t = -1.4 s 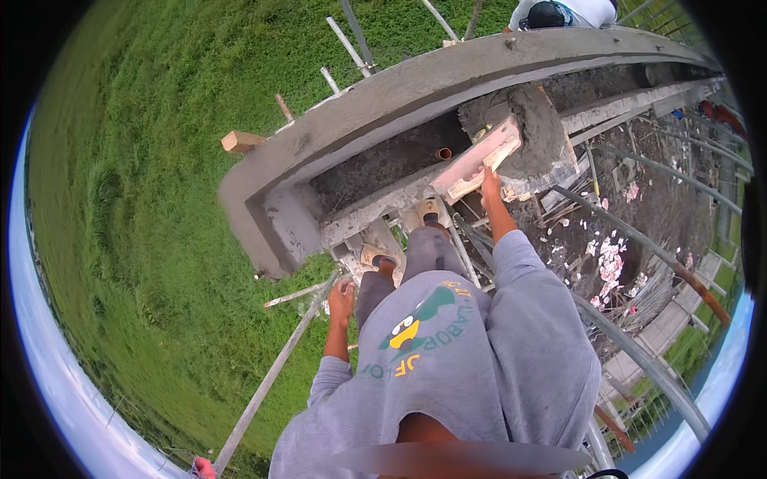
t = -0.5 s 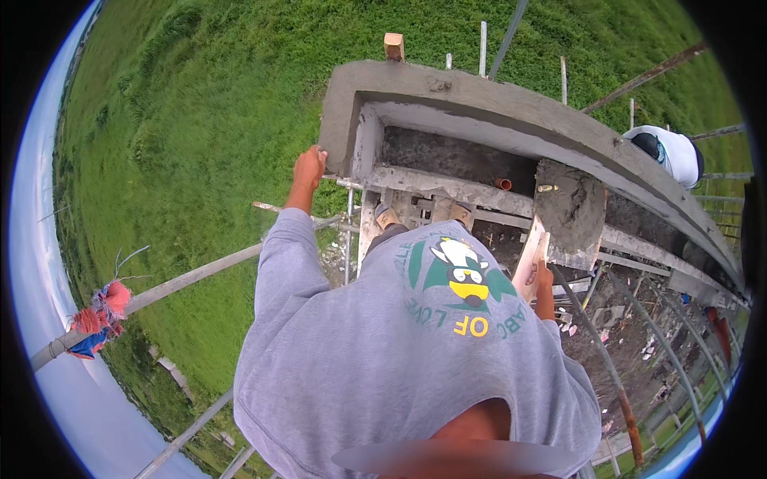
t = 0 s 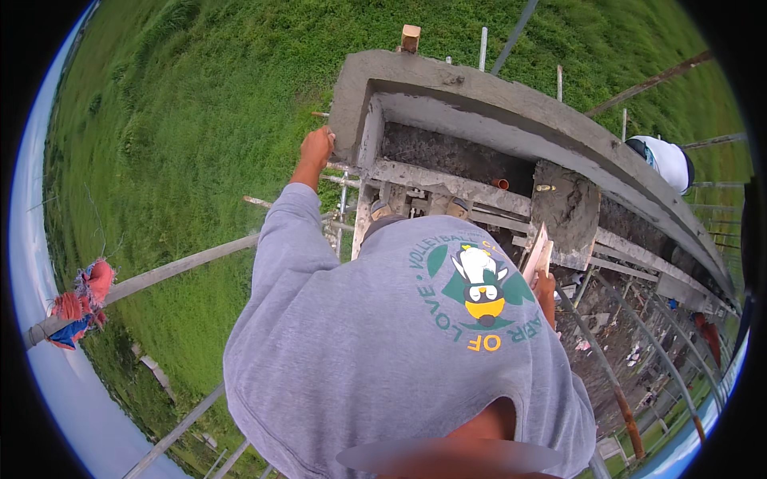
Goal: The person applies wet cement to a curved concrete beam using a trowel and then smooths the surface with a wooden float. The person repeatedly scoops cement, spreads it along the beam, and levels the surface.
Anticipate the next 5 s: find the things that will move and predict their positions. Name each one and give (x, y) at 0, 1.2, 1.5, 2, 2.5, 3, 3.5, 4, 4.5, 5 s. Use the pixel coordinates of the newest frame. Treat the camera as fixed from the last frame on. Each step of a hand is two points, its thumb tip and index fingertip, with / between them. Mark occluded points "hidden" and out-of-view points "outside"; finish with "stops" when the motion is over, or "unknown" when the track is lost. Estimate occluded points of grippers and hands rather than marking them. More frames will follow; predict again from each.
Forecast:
wooden float: (537, 255) (461, 188) (394, 143) (381, 137) (383, 167) (495, 223) (464, 319) (462, 316) (519, 290) (535, 279)
left hand: (332, 135)/(327, 135) (342, 133)/(338, 136) (343, 135)/(339, 138) (343, 137)/(339, 139) (342, 138)/(339, 138) (334, 134)/(332, 133) (331, 130)/(326, 130) (328, 129)/(322, 130) (314, 133)/(308, 135) (346, 114)/(335, 108)
right hand: (541, 267)/(537, 271) (471, 184)/(467, 192) (401, 136)/(398, 145) (389, 127)/(386, 136) (390, 153)/(384, 162) (504, 218)/(498, 226) (478, 316)/(469, 319) (475, 314)/(466, 316) (529, 288)/(524, 293) (547, 281)/(546, 287)

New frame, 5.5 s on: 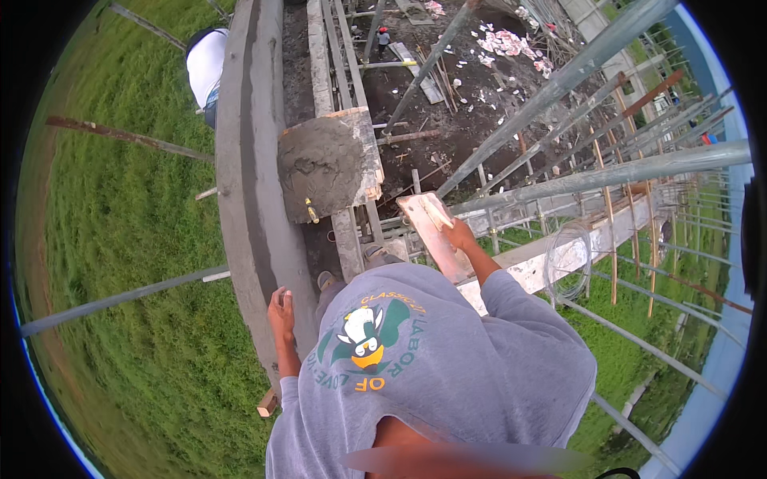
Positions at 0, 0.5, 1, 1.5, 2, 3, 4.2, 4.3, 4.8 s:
wooden float: (436, 236) (444, 270) (466, 286) (461, 303) (462, 286) (374, 193) (348, 171) stops
yellow-handled steel trowel: (308, 201) (308, 201) (308, 201) (308, 201) (308, 201) (308, 200) (289, 202) (284, 201) (280, 176)
left hand: (289, 295)/(285, 291) (306, 308)/(304, 309) (309, 301)/(306, 304) (300, 348)/(299, 351) (313, 373)/(313, 377) (310, 208)/(307, 215) (304, 209)/(299, 215) (300, 206)/(295, 212) (295, 184)/(290, 189)
right hand: (440, 226)/(451, 223) (451, 260)/(461, 264) (433, 304)/(437, 292) (443, 321)/(453, 303) (449, 303)/(457, 286) (379, 180)/(378, 194) (350, 161)/(353, 174) stops

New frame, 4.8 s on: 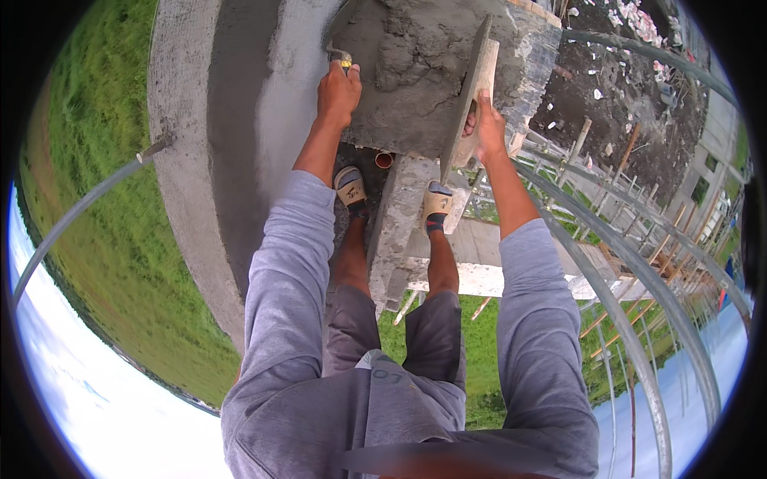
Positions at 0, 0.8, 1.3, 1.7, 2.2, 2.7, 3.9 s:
wooden float: (471, 98) (471, 99) (471, 98) (469, 130) (486, 133) (457, 135) (483, 145)
yellow-handled steel trowel: (337, 43) (385, 52) (364, 115) (402, 98) (368, 94) (350, 90) (346, 118)
left hand: (361, 70)/(346, 72) (388, 83)/(377, 87) (382, 154)/(379, 161) (409, 130)/(398, 122) (378, 147)/(369, 140) (361, 125)/(348, 125) (361, 149)/(365, 156)
right hand: (484, 90)/(472, 107) (483, 89)/(470, 106) (484, 88)/(471, 105) (489, 123)/(465, 121) (497, 131)/(476, 129) (480, 124)/(455, 130) (500, 130)/(480, 140)

